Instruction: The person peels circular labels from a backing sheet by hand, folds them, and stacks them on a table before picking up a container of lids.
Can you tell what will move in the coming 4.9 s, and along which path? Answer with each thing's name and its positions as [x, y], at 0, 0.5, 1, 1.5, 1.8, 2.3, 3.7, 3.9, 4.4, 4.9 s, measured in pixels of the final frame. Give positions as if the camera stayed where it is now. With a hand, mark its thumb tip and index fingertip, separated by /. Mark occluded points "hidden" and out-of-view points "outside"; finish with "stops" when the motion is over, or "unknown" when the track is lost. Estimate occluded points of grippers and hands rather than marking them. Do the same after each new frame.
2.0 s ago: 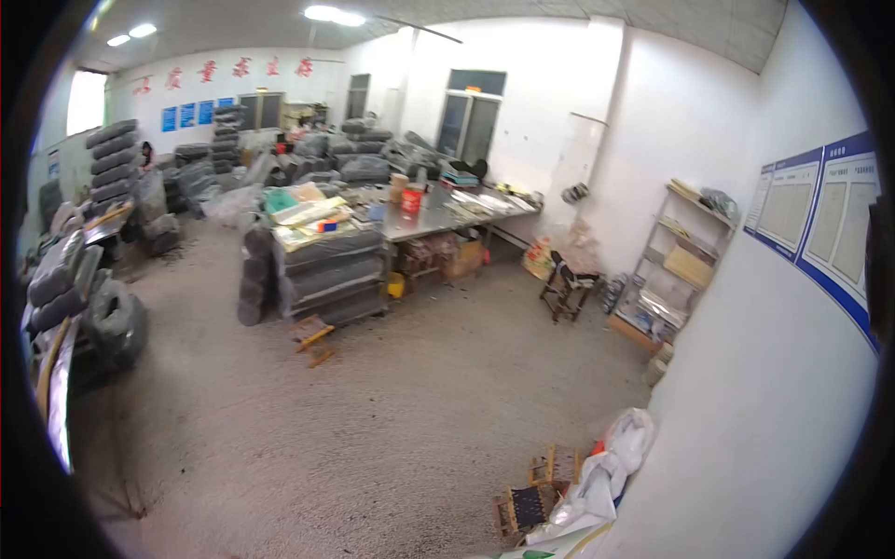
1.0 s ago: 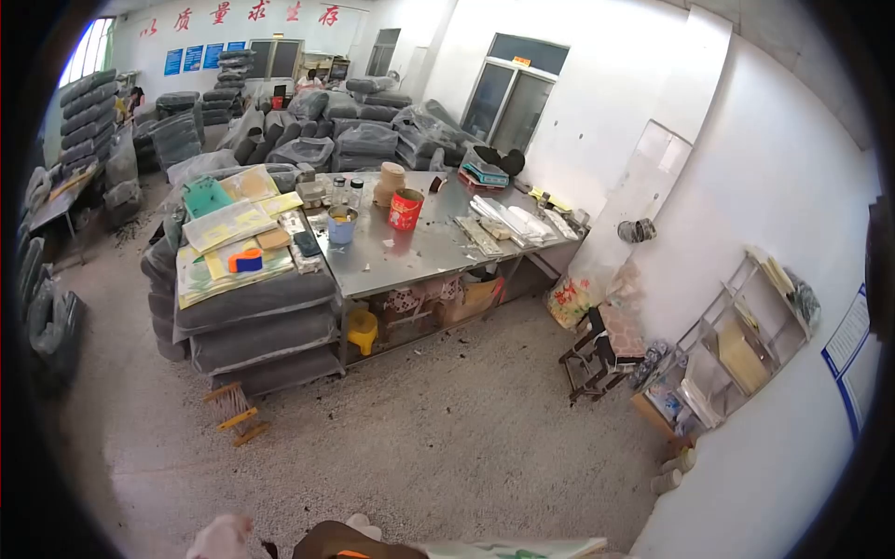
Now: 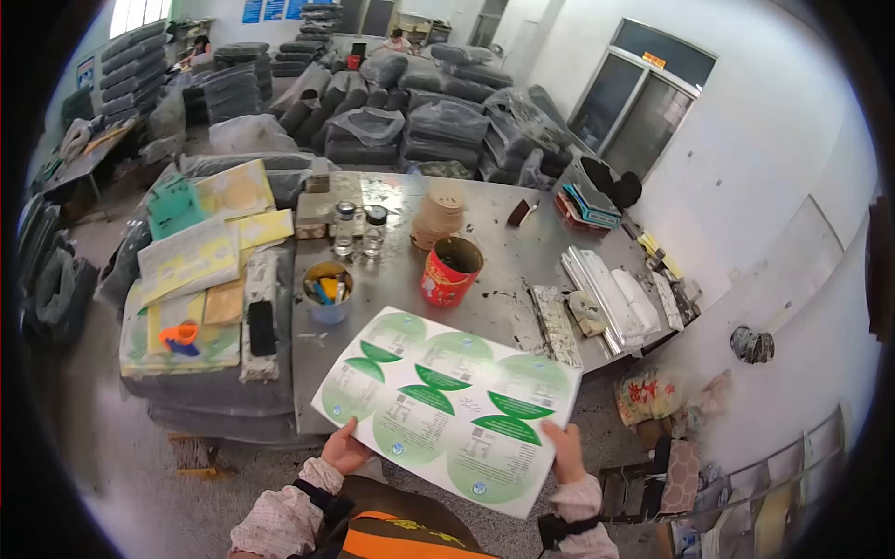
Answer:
stack of white sheets with green round labels: [445, 405] [446, 373] [460, 347] [464, 349] [468, 350] [476, 344] [467, 352] [467, 351] [465, 352] [460, 355]
left hand: [350, 417]/[368, 414] [385, 408]/[394, 406] [517, 386]/[502, 373] [523, 379]/[521, 364] [522, 384]/[520, 370] [519, 387]/[522, 367] [518, 398]/[524, 378] stops
right hand: [543, 425]/[535, 422] [514, 380]/[511, 382] [516, 336]/[517, 346] [523, 352]/[526, 357] [604, 289]/[590, 287] [617, 304]/[609, 301] [531, 397]/[536, 392] stops

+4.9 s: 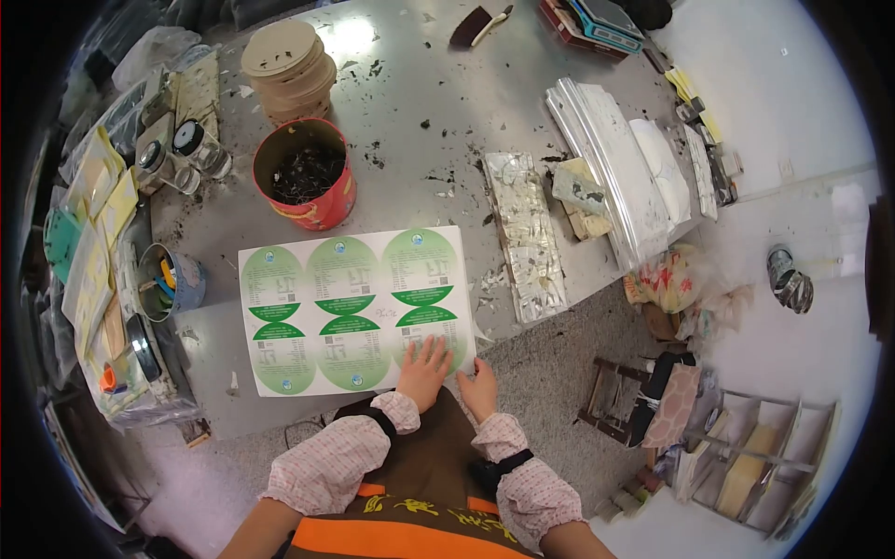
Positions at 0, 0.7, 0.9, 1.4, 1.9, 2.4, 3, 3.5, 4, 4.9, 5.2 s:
stack of white sheets with green round labels: [354, 314] [353, 315] [352, 314] [353, 314] [358, 313] [360, 312] [364, 311] [369, 310] stops

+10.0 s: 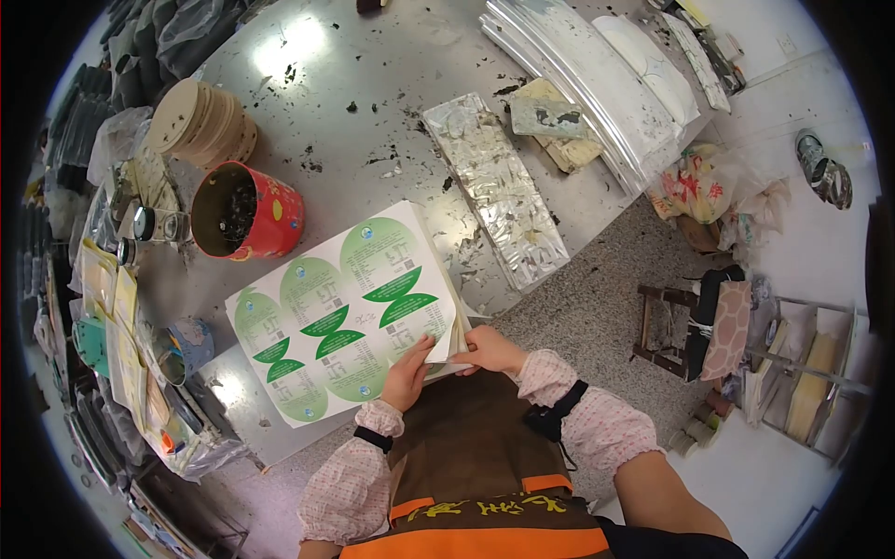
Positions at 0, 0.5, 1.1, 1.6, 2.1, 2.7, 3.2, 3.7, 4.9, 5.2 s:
stack of white sheets with green round labels: [343, 321] [343, 322] [341, 312] [339, 298] stops
left hand: [429, 366]/[432, 344] [430, 368]/[433, 347] [401, 322]/[398, 298] [441, 368]/[440, 346] [433, 369]/[435, 349] stops

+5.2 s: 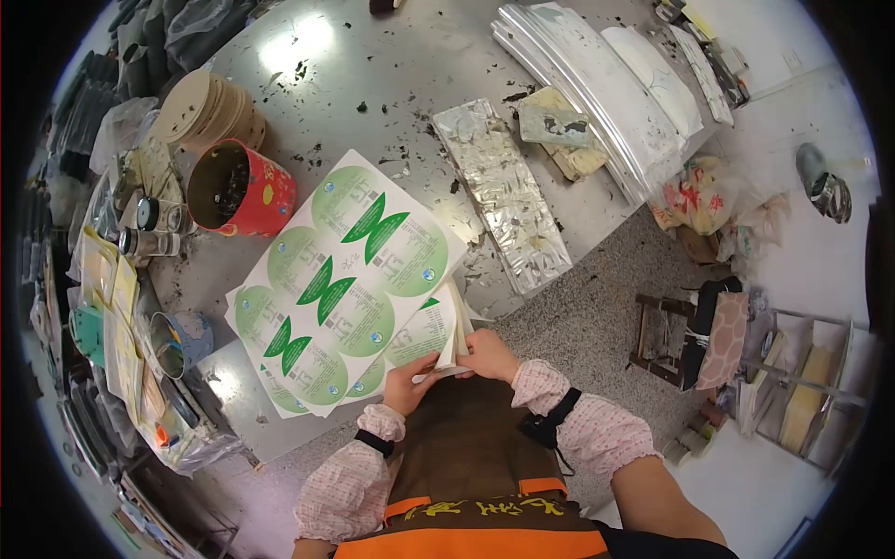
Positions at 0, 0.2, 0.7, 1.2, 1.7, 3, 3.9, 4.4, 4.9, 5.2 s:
left hand: [433, 372]/[435, 356] [428, 370]/[430, 355] [425, 366]/[426, 354] [449, 349]/[449, 333] [433, 367]/[433, 348] [432, 370]/[433, 355] stops

